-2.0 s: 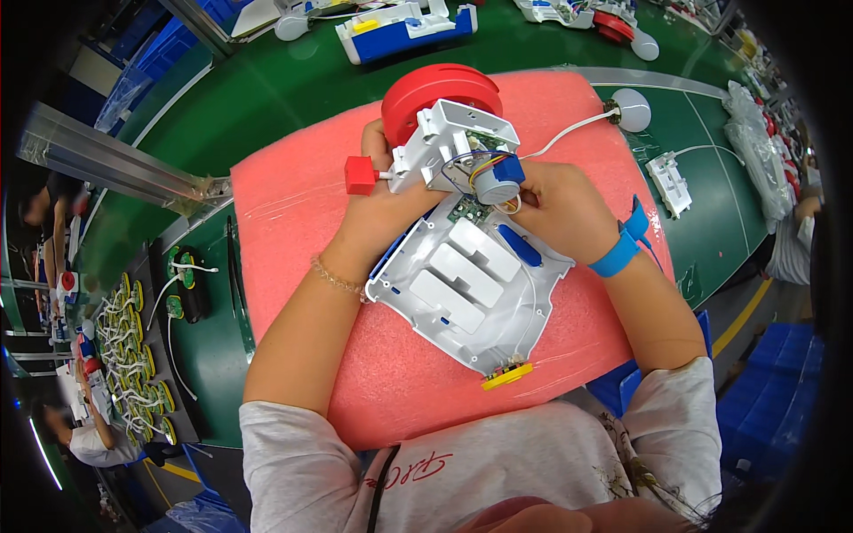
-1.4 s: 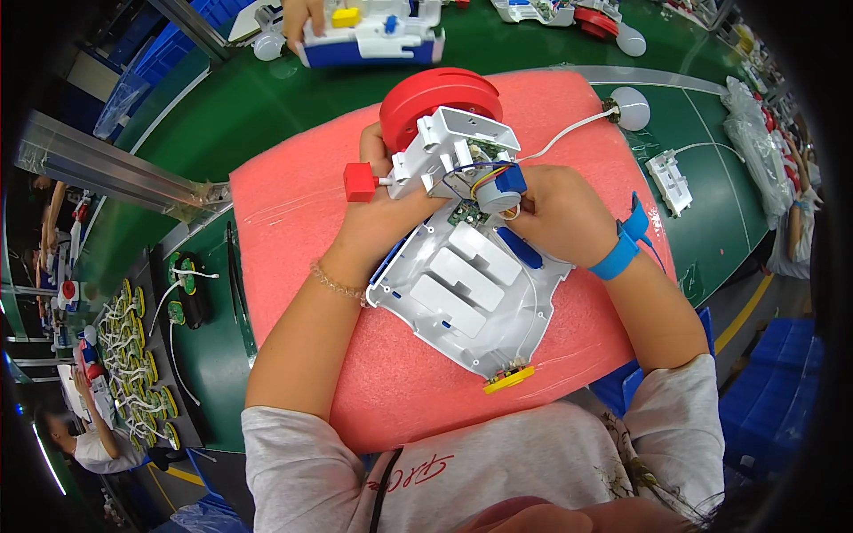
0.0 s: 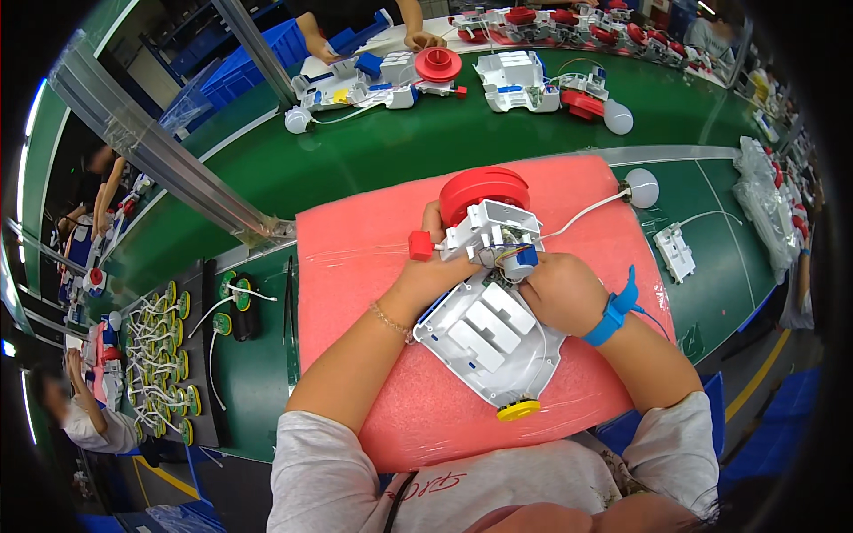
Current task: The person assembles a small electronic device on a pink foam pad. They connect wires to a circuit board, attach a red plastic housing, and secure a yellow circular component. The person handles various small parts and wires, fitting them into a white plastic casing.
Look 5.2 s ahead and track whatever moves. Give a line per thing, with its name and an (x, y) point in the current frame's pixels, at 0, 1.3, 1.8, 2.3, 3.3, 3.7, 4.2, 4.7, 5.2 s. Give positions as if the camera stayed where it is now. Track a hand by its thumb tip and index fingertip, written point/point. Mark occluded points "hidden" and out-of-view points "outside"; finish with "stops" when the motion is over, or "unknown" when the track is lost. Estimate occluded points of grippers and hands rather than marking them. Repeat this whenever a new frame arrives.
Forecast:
white and blue casing with yellow speaker: (490, 336) (490, 336) (490, 336) (490, 336) (572, 275) (592, 173) (607, 135) (545, 82) (480, 93)
red round housing with white motor bracket: (485, 220) (485, 215) (501, 213) (502, 214) (614, 174) (656, 152) (661, 145) (607, 100) (546, 80)
white bulb on a wire: (640, 188) (640, 188) (640, 188) (640, 188) (640, 188) (682, 204) (687, 208) (671, 195) (639, 181)
white and blue casing with circuit board: (514, 81) (514, 81) (514, 81) (514, 81) (514, 81) (426, 105) (420, 122) (419, 153) (406, 159)
red round housing with white motor bracket: (582, 96) (582, 96) (582, 96) (582, 96) (582, 96) (582, 96) (501, 127) (498, 202) (481, 206)
white bulb on a wire: (617, 119) (617, 119) (617, 119) (617, 119) (617, 119) (608, 149) (594, 192) (575, 239) (546, 221)
left hand: (487, 258)/(464, 207) (474, 251)/(457, 216) (462, 236)/(462, 217) (459, 231)/(463, 213) (471, 231)/(479, 212) (449, 157)/(421, 123) (422, 160)/(403, 153) (415, 256)/(398, 228) (409, 250)/(391, 230)
right hand: (523, 287)/(532, 286) (550, 251)/(546, 229) (568, 256)/(569, 243) (570, 264)/(575, 262) (616, 181)/(597, 158) (642, 161)/(630, 149) (651, 156)/(642, 153) (604, 104)/(612, 109) (525, 110)/(555, 83)

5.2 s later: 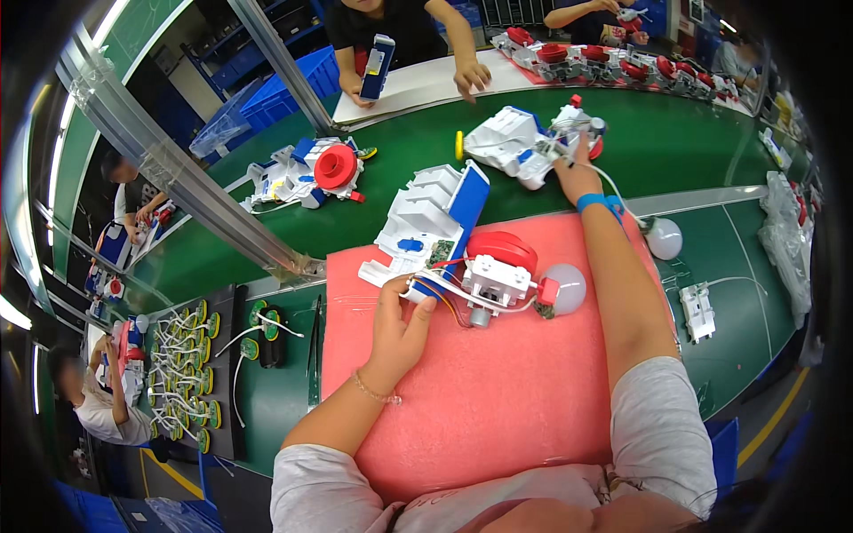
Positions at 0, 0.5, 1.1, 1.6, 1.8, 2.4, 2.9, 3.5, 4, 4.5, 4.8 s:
white and blue casing with yellow speaker: (510, 144) (419, 72) stops
red round housing with white motor bracket: (576, 131) (453, 70) stops
white bulb on a wire: (662, 239) (396, 157) stops
white and blue casing with circuit board: (429, 227) (413, 240) (420, 245) (468, 257) (470, 255) (466, 249) (504, 272) stops
red round housing with white motor bracket: (500, 272) (485, 270) (495, 274) (534, 314) (534, 315) (522, 313) (511, 347) (410, 281) (410, 286) (456, 287) (479, 261)
white bulb on a wire: (561, 289) (552, 283) (592, 281) (618, 248) (583, 268) (583, 268) (583, 268) (566, 342) (558, 379) stops
left hand: (433, 301)/(417, 280) (433, 296)/(419, 276) (445, 304)/(432, 284) (471, 336)/(463, 308) (470, 338)/(465, 309) (469, 329)/(448, 281) (486, 355)/(465, 280) (361, 298)/(416, 265) (353, 286)/(400, 253) (388, 260)/(440, 248) (385, 281)/(420, 250)
right hand: (557, 157)/(586, 128) (562, 255)/(556, 223) (623, 226)/(562, 235) (645, 212)/(601, 216) (618, 237)/(606, 222) (543, 345)/(527, 288) (532, 323)/(513, 311) (544, 391)/(528, 362) (523, 348)/(508, 325) (513, 311)/(501, 279) (531, 289)/(513, 262)

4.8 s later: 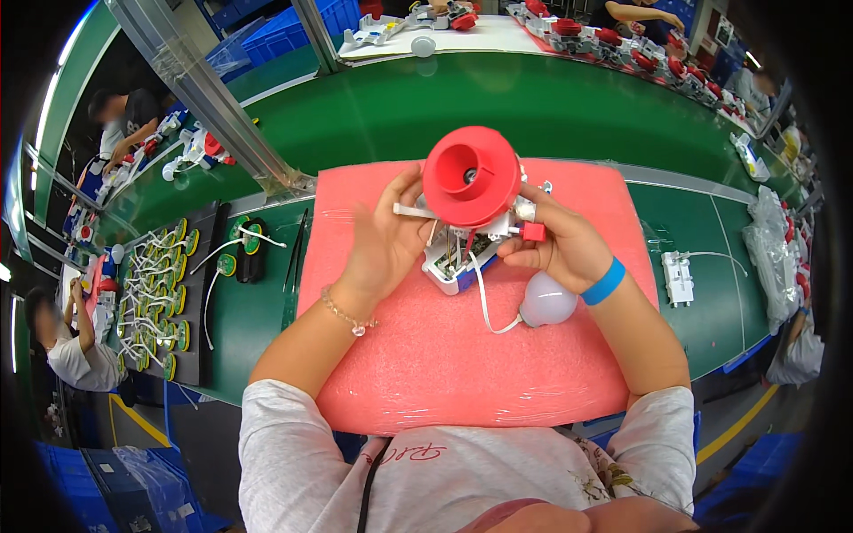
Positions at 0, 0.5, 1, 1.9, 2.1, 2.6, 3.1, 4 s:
red round housing with white motor bracket: (473, 183) (441, 223) (441, 244) (429, 205) (425, 204) (428, 205) (437, 205) (439, 209)
left hand: (382, 184)/(417, 165) (400, 198)/(432, 187) (403, 196)/(432, 191) (445, 261)/(392, 171) (430, 254)/(390, 174) (426, 251)/(392, 174) (438, 248)/(399, 183) (452, 285)/(400, 183)
right hand: (525, 209)/(506, 189) (501, 256)/(494, 191) (488, 266)/(474, 215) (487, 237)/(472, 212) (490, 252)/(480, 229) (484, 271)/(478, 260) (469, 264)/(460, 252) (462, 279)/(451, 255)

